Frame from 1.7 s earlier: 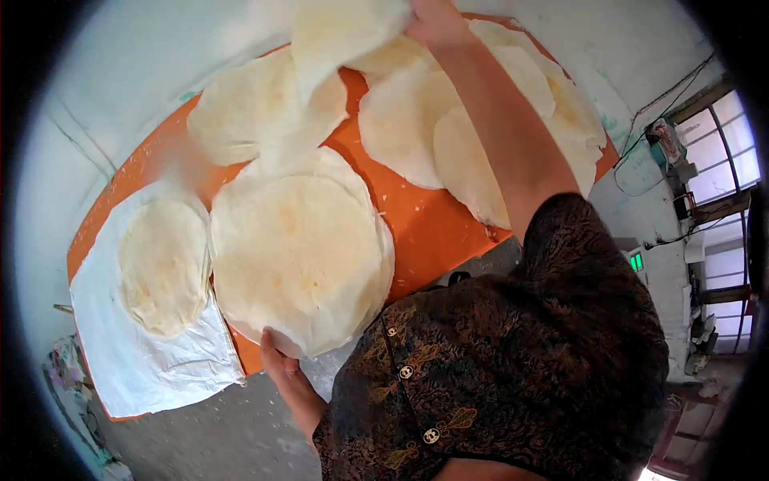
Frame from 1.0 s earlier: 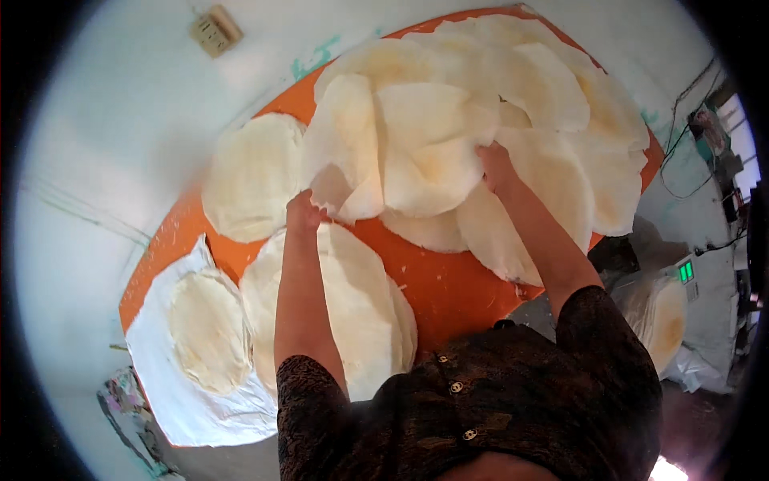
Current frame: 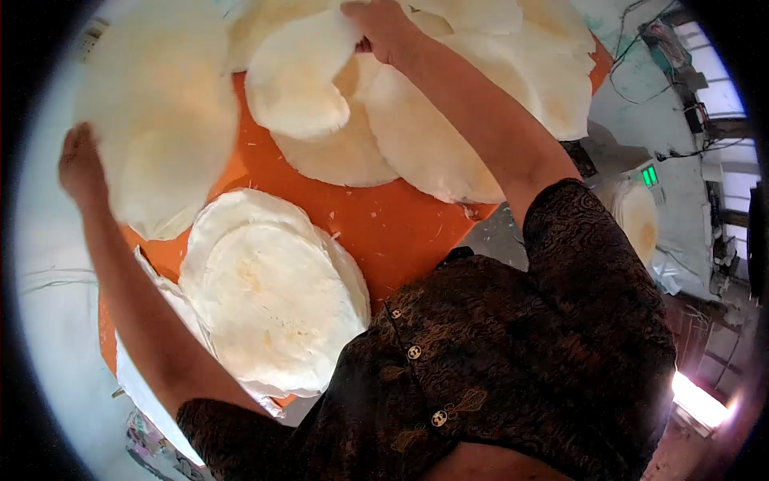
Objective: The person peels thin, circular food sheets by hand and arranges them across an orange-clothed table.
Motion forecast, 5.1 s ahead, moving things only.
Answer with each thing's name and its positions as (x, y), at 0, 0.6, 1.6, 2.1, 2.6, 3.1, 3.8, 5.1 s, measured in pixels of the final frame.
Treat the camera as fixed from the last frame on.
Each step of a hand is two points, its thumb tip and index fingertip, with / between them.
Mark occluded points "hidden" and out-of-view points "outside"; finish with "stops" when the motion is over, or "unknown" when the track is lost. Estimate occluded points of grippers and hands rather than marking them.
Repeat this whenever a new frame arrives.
thin round food sheet: (300, 75) (406, 154) (400, 177) stops
thin round food sheet: (159, 114) (225, 257) (233, 286) (279, 324) (268, 305) (195, 158) (285, 79) (285, 79)
stack of round food sheets: (270, 289) (270, 289) (270, 289) (270, 289) (271, 269) (271, 283) (268, 268) (177, 387)
left hand: (89, 134)/(85, 130) (223, 328)/(224, 323) (210, 371)/(208, 364) (274, 370)/(269, 377) (245, 371)/(247, 353) (270, 384)/(273, 382) (271, 352)/(279, 346) (241, 428)/(242, 423)
right hand: (348, 50)/(354, 31) (447, 217)/(438, 227) (347, 314)/(332, 302) (322, 363)/(296, 343) (326, 353)/(302, 345) (243, 73)/(232, 65) (278, 204)/(283, 165) (188, 305)/(180, 284)

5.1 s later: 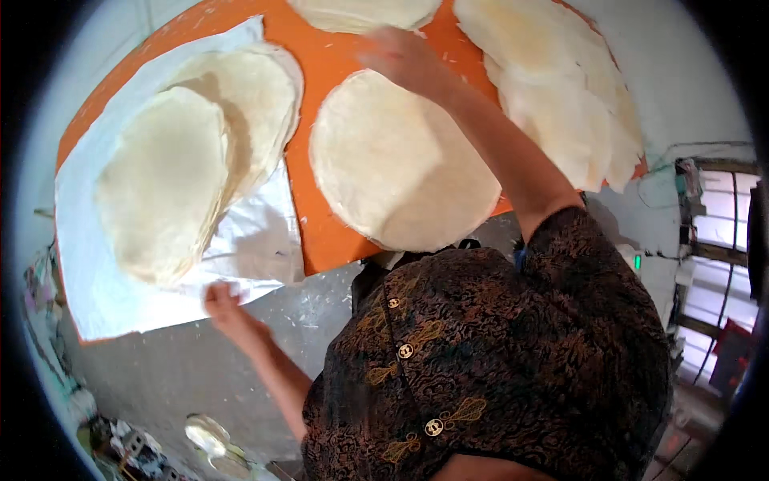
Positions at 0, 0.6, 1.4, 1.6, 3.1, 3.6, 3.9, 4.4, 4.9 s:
stack of round food sheets: (402, 162) (410, 157) (278, 141) (229, 201) stops
stack of round food sheets: (361, 10) (361, 10) (361, 10) (361, 10) (359, 115) (352, 116) (352, 119) (353, 120) (337, 149)
thin round food sheet: hidden hidden hidden hidden hidden hidden hidden (432, 83) outside
left hand: (217, 282)/(216, 280) (344, 181)/(335, 171) (188, 110)/(196, 100) (167, 152)/(146, 137) (264, 114)/(297, 91) (289, 152)/(315, 136) (309, 155)/(316, 142) (310, 159)/(306, 152) (285, 191)/(291, 189)
right hand: (367, 62)/(367, 46) (485, 158)/(479, 159) (377, 259)/(363, 256) (396, 139)/(387, 141) (444, 135)/(437, 118) (355, 171)/(347, 136) (352, 169)/(345, 151) (323, 164)/(324, 147) outside

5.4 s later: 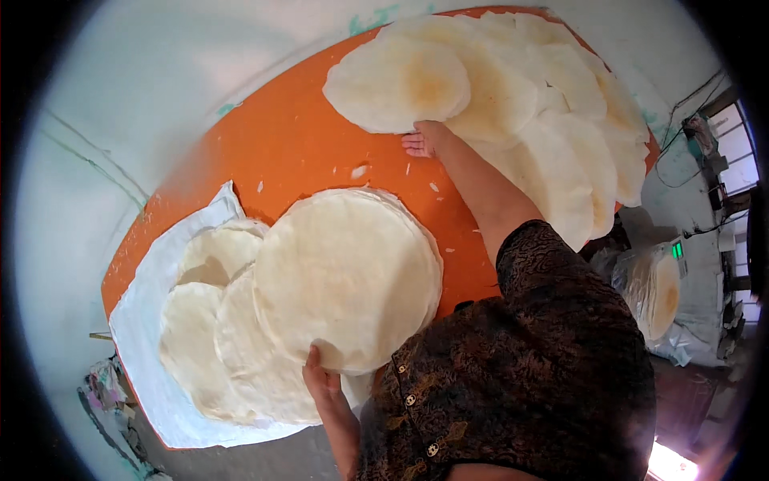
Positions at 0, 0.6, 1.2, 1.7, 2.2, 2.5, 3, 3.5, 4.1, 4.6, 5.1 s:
stack of round food sheets: (346, 279) (326, 309) (336, 309) (349, 289) (346, 306) (334, 322) (335, 318) (323, 302) (327, 301) (317, 329) (323, 332)
thin round food sheet: (396, 84) (346, 111) stops
thin round food sheet: hidden hidden (324, 336) (379, 122) (424, 175) stops
thin round food sheet: hidden hidden hidden hidden hidden hidden (340, 287) (375, 181) (473, 209) (463, 222) (463, 222)
left hand: (312, 346)/(319, 339) (298, 345)/(309, 322) (326, 334)/(318, 320) (318, 341)/(318, 332) (316, 347)/(315, 329) (311, 341)/(318, 323) (333, 336)/(327, 319) (282, 341)/(280, 332) (282, 345)/(286, 333) (299, 352)/(303, 327) (311, 339)/(308, 328)
right hand: (411, 124)/(408, 130) (344, 361)/(318, 312) (329, 331)/(319, 317) (477, 46)/(470, 38) (398, 269)/(395, 234) (349, 360)/(331, 316) (356, 338)/(350, 327) (420, 169)/(416, 166) (511, 268)/(504, 275) (335, 368)/(314, 326) (321, 308)/(323, 302)

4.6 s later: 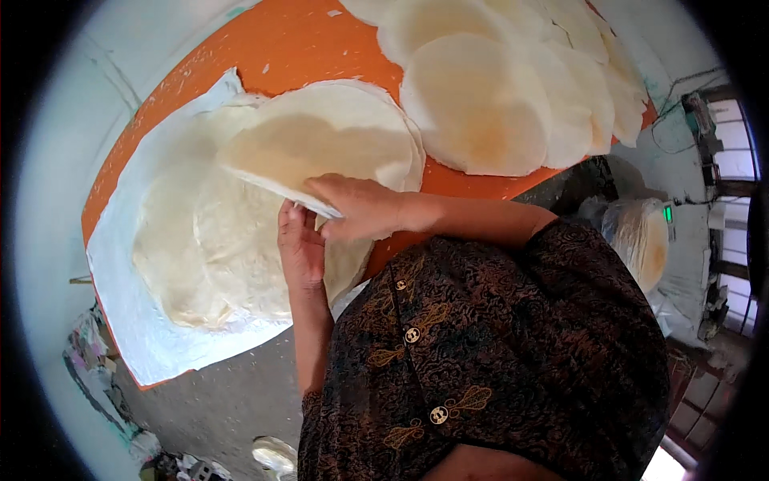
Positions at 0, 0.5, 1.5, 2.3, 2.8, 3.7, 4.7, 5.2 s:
stack of round food sheets: (246, 247) (246, 247) (246, 247) (246, 247) (246, 247) (246, 247) (260, 265) (283, 244)
stack of round food sheets: (324, 150) (329, 175) (312, 151) (321, 149) (320, 172) (313, 155) hidden hidden
thin round food sheet: hidden (315, 145) (295, 144) (314, 133) outside (351, 3) stops
thin round food sheet: hidden hidden hidden hidden hidden hidden (247, 264) (266, 222)
left hand: (290, 210)/(297, 190) (303, 209)/(301, 198) (308, 202)/(309, 199) (305, 213)/(302, 203) (289, 247)/(288, 242) (292, 216)/(298, 205) (269, 296)/(269, 289) (269, 283)/(270, 274)
right hand: (329, 235)/(310, 188) (320, 169)/(321, 167) (331, 213)/(310, 185) (316, 196)/(299, 174) outside (341, 221)/(327, 198) (276, 290)/(279, 274) (269, 252)/(263, 248)

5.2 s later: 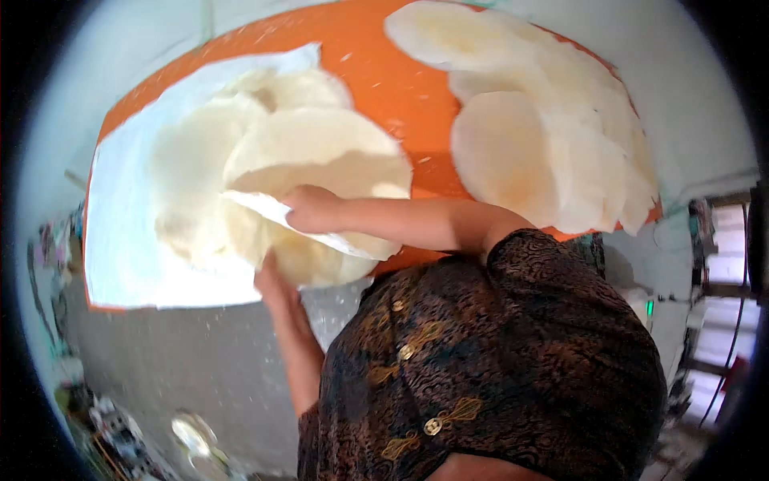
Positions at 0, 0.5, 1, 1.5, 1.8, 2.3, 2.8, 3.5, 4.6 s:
stack of round food sheets: (310, 210) (315, 213) (305, 208) (302, 204) (303, 199) (313, 205) (312, 199) (293, 194) (289, 200)
thin round food sheet: (318, 174) (368, 103) (333, 86) (291, 199) (292, 195) (357, 105) (456, 83) (440, 96) (440, 96)
left hand: (272, 249)/(274, 243) (269, 256)/(272, 252) (271, 259)/(277, 250) (288, 252)/(284, 245) (288, 252)/(285, 247) (265, 258)/(275, 256) (255, 266)/(266, 263) (259, 253)/(278, 228) (276, 250)/(281, 228)
right hand: (290, 216)/(285, 211) (341, 84)/(329, 87) (301, 9)/(279, 6) (303, 254)/(302, 247) (282, 252)/(284, 240) (339, 86)/(335, 84) (505, 104)/(503, 106) (301, 279)/(283, 223) (306, 251)/(310, 231)

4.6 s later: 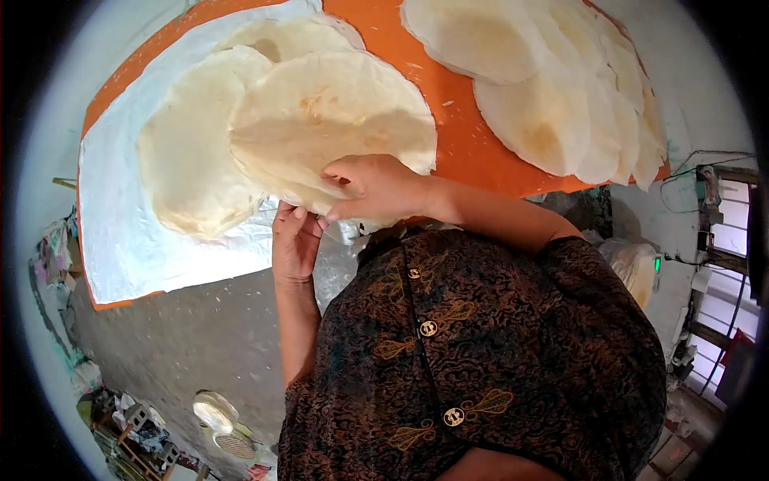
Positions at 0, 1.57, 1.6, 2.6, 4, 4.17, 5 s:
stack of round food sheets: (330, 138) (332, 158) (334, 156) (360, 143) (318, 133) (306, 144) (304, 155)
thin round food sheet: (333, 132) (460, 73) (467, 79) (545, 160) (545, 160) (545, 160) hidden
thin round food sheet: hidden hidden hidden (361, 138) (446, 67) (493, 66) (523, 80)
left hand: (300, 205)/(301, 181) (278, 199)/(287, 196) (279, 197)/(288, 195) (308, 199)/(316, 179) (233, 161)/(239, 153) (226, 175)/(233, 170) (227, 203)/(232, 193)
right hand: (335, 202)/(336, 180) (505, 75)/(505, 71) (522, 79)/(523, 77) (337, 218)/(333, 168) (505, 45)/(511, 49) (536, 56)/(537, 57) (444, 2)/(438, 6)

